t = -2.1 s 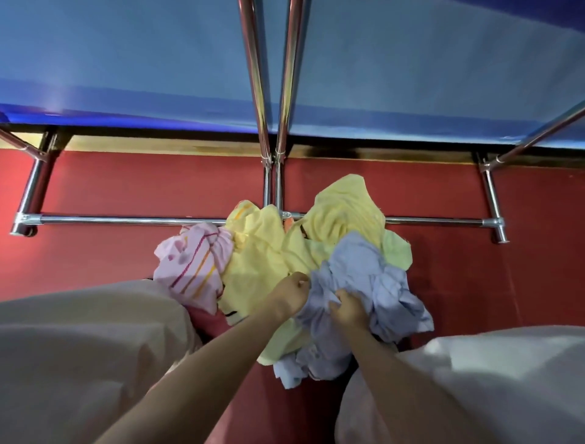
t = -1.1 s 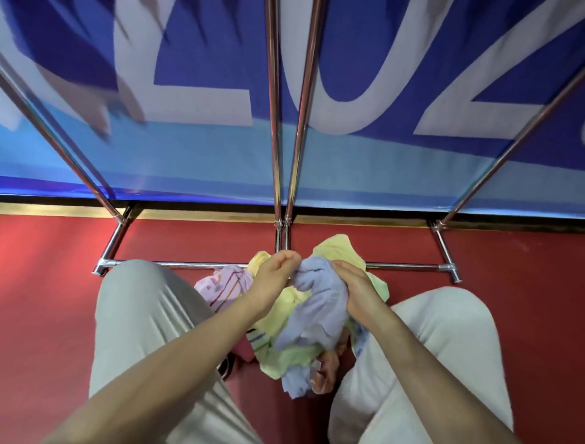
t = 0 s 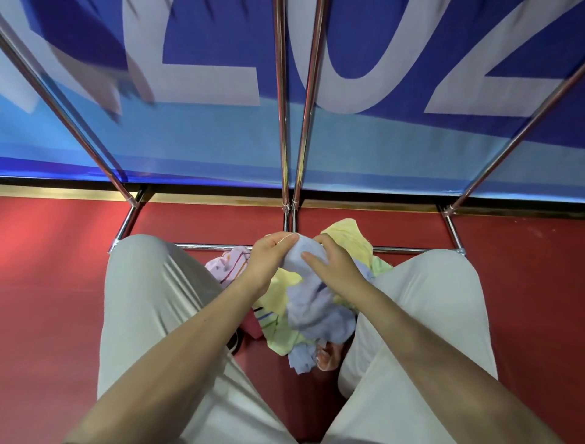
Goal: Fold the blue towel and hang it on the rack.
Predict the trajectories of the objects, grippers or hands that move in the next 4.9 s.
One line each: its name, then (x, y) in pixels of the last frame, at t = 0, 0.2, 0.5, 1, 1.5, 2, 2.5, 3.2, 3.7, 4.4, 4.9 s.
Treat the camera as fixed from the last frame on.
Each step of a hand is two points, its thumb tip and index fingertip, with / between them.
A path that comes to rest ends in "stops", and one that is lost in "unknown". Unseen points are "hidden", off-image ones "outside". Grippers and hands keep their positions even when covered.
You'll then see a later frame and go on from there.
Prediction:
light blue towel: (316, 295) (312, 296) (306, 283) (294, 271) (311, 285) (314, 303) (300, 291) (275, 282) (318, 277) (328, 293) (306, 286)
left hand: (295, 236)/(304, 241) (291, 233)/(298, 238) (265, 217)/(274, 221) (217, 211)/(222, 211) (262, 244)/(266, 242) (308, 240)/(318, 238) (272, 219)/(275, 227) (180, 217)/(188, 213) (261, 222)/(259, 230) (317, 246)/(323, 254) (257, 221)/(262, 230)
right hand: (304, 251)/(308, 248) (316, 248)/(312, 247) (332, 254)/(325, 257) (356, 233)/(352, 233) (363, 223)/(357, 219) (324, 238)/(322, 240) (308, 256)/(308, 265) (326, 257)/(331, 272) (338, 231)/(334, 240) (333, 239)/(329, 242) (319, 263)/(328, 273)

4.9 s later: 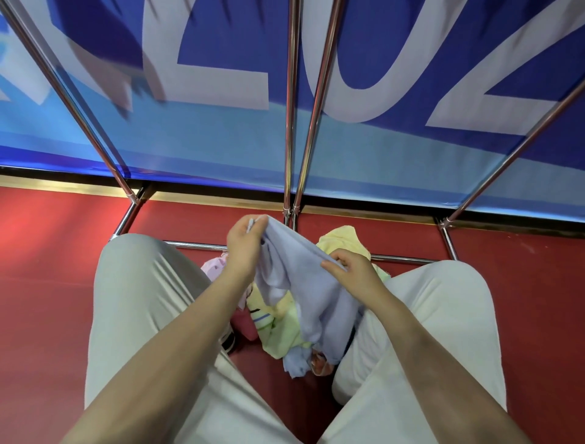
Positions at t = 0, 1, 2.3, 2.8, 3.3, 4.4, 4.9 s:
light blue towel: (309, 284) (305, 270) (288, 268) (295, 272) (292, 284) (298, 288) (312, 296)
left hand: (264, 217)/(268, 227) (254, 235)/(264, 237) (247, 217)/(253, 224) (245, 225)/(255, 233) (258, 219)/(261, 233) (293, 232)/(301, 239) (309, 243)/(320, 248)
right hand: (322, 262)/(331, 272) (349, 240)/(345, 244) (330, 264)/(338, 274) (345, 241)/(356, 257) (330, 252)/(326, 247) (330, 249)/(322, 254) (320, 248)/(322, 253)

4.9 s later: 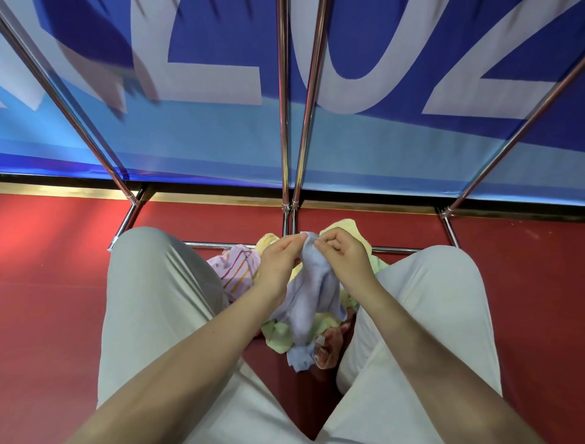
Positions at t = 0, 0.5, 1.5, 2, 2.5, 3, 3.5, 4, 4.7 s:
light blue towel: (309, 288) (308, 285) (263, 269) (259, 268) (269, 260) (267, 258) (297, 247) (296, 256) (304, 277)
left hand: (305, 236)/(316, 241) (309, 240)/(316, 248) (207, 193)/(218, 198) (190, 191)/(202, 195) (214, 191)/(224, 191) (188, 191)/(195, 188) (199, 199)/(209, 204) (192, 205)/(203, 208) (270, 234)/(277, 238)
right hand: (315, 241)/(318, 246) (313, 238)/(318, 244) (315, 271)/(316, 282) (326, 272)/(329, 277) (342, 267)/(347, 272) (345, 251)/(343, 257) (385, 216)/(381, 218) (380, 217)/(384, 236) (341, 238)/(337, 245)

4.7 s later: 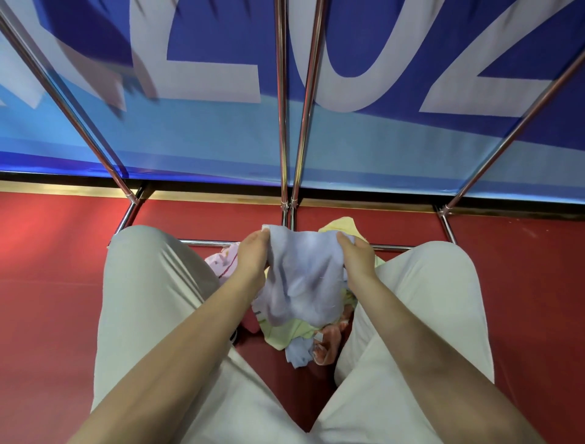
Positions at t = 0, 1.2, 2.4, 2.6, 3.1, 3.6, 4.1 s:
light blue towel: (302, 273) (301, 281) (283, 259) (285, 261) (287, 258) (291, 247) (306, 259)
left hand: (267, 230)/(275, 235) (293, 231)/(301, 234) (268, 220)/(275, 226) (258, 219)/(266, 226) (275, 221)/(283, 223) (251, 212)/(261, 212) (260, 211)/(271, 215)
right hand: (339, 235)/(334, 241) (312, 232)/(310, 235) (312, 254)/(327, 263) (316, 248)/(319, 248) (321, 255)/(333, 260) (326, 232)/(326, 229) (339, 219)/(344, 229)

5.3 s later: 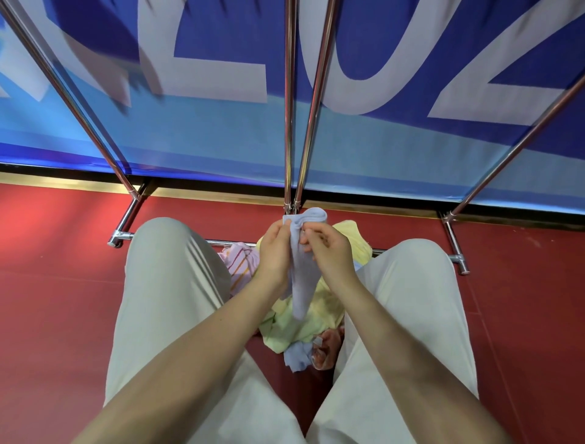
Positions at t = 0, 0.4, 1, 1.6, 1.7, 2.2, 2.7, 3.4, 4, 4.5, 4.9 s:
light blue towel: (303, 261) (300, 259) (312, 272) (293, 250) (290, 246) (269, 259) (261, 251) (244, 155) outside outside outside
left hand: (290, 224)/(299, 226) (290, 223)/(303, 226) (306, 217)/(315, 224) (281, 210)/(293, 213) (277, 208)/(289, 210) (245, 200)/(261, 198) (207, 194)/(218, 191) (177, 113)/(183, 113) (77, 12)/outside outside outside
right hand: (310, 231)/(299, 231) (310, 228)/(331, 209) (317, 225)/(318, 223) (295, 241)/(303, 221) (289, 249)/(295, 235) (270, 292)/(281, 295) (296, 276)/(290, 271) (292, 171)/(287, 174) outside outside outside

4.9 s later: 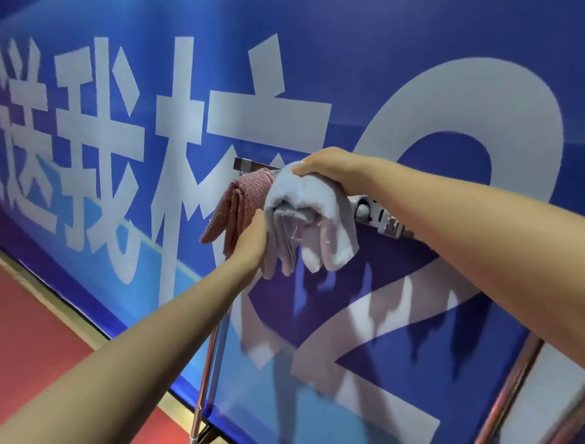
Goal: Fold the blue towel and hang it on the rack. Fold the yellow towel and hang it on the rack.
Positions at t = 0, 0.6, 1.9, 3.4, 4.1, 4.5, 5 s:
light blue towel: (309, 220) (312, 223) (296, 238) hidden hidden hidden hidden
left hand: (264, 207)/(282, 225) (266, 198)/(288, 211) (261, 194)/(277, 200) outside outside outside outside
right hand: (292, 174)/(296, 178) (297, 181)/(306, 180) (346, 195)/(331, 188) outside outside outside outside

